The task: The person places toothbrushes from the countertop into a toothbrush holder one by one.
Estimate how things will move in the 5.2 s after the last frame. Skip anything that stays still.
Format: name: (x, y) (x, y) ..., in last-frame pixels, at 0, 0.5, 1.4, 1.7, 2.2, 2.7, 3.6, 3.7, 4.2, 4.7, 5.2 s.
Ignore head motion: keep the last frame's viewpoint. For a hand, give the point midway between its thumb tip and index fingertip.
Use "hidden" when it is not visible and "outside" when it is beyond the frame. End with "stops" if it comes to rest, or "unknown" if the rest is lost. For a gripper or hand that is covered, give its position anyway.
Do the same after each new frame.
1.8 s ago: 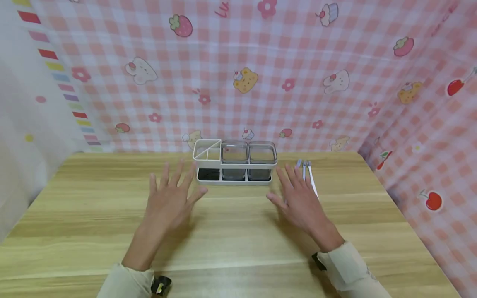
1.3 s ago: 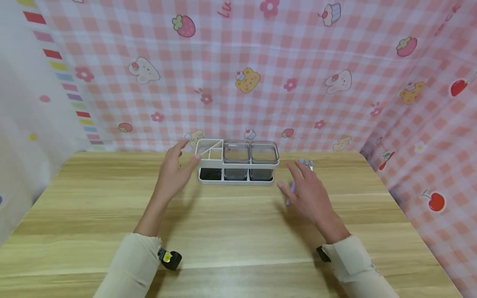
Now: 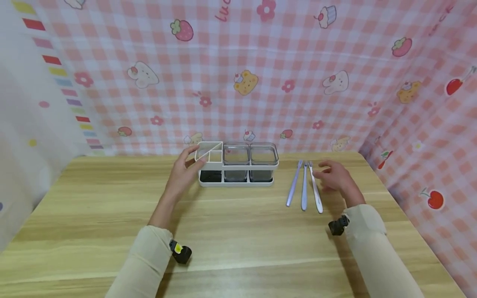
white toothbrush: (315, 187) (315, 187) (320, 184) (320, 183) (323, 172) (319, 160) (303, 134) (300, 132) (280, 121) (264, 116) (244, 120)
right hand: (311, 167) (309, 167) (312, 170) (314, 168) (319, 156) (318, 146) (308, 122) (305, 119) (287, 109) (272, 105) (251, 110)

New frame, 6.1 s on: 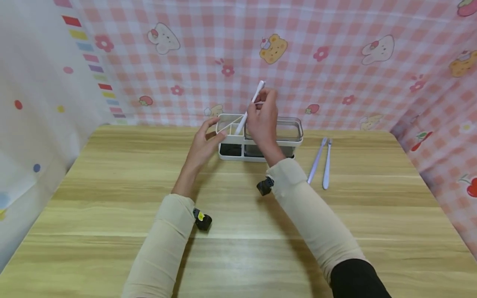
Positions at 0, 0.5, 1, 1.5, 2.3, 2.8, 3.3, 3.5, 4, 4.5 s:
white toothbrush: (247, 112) (244, 118) (242, 123) stops
right hand: (253, 100) (247, 108) (244, 113) (248, 116) (270, 117) (287, 117) (310, 118) (315, 121) (326, 128) (324, 143)

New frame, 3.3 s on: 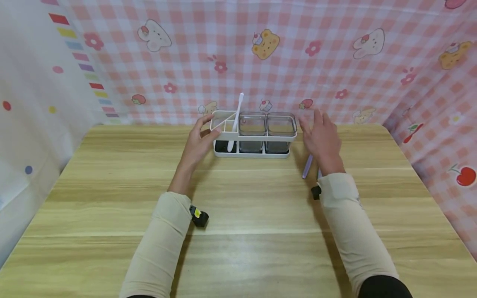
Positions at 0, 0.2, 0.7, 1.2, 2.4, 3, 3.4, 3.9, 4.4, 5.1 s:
light blue toothbrush: (320, 159) (320, 159) (320, 159) (321, 158) (326, 150) (326, 132) (323, 129) (319, 114) (305, 105) (290, 99)
right hand: (304, 114) (309, 116) (320, 123) (318, 138) (328, 134) (335, 118) (331, 115) (331, 102) (319, 92) (306, 85)

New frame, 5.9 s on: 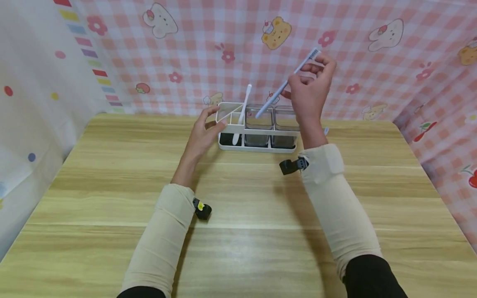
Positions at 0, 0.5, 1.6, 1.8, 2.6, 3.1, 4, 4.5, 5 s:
light blue toothbrush: (287, 83) (270, 87) (246, 106) (246, 110) (244, 114) stops
right hand: (298, 69) (280, 73) (250, 96) (249, 100) (247, 106) (247, 107) (262, 114) (275, 116) (286, 117)

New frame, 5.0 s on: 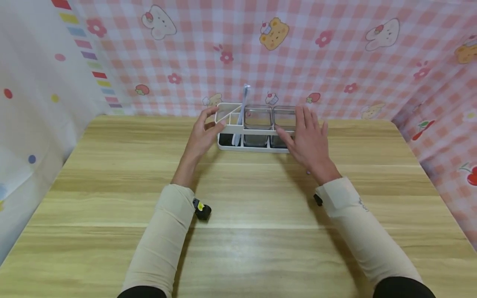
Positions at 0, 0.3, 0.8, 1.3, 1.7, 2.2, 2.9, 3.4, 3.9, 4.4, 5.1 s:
purple toothbrush: (317, 149) (317, 149) (317, 149) (317, 149) (317, 149) (320, 152) (327, 152) (324, 147) (325, 137) (325, 127) (317, 115)
right hand: (285, 117) (288, 122) (299, 130) (310, 130) (311, 140) (317, 142) (321, 138) (322, 133) (325, 124) (327, 116) (321, 104)

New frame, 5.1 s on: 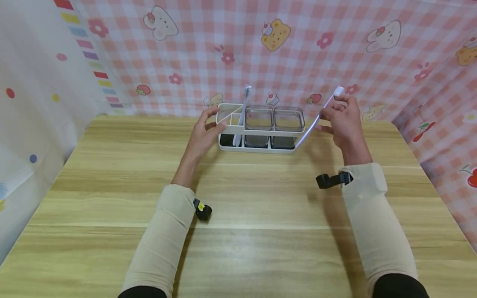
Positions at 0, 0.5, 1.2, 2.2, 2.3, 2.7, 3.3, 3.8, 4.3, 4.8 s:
purple toothbrush: (319, 117) (311, 107) (293, 97) (277, 84) (274, 85) (266, 90) (258, 97) (251, 104) (248, 111) (247, 115)
right hand: (322, 105) (317, 95) (300, 87) (285, 75) (282, 76) (273, 80) (263, 86) (253, 93) (249, 101) (247, 106)

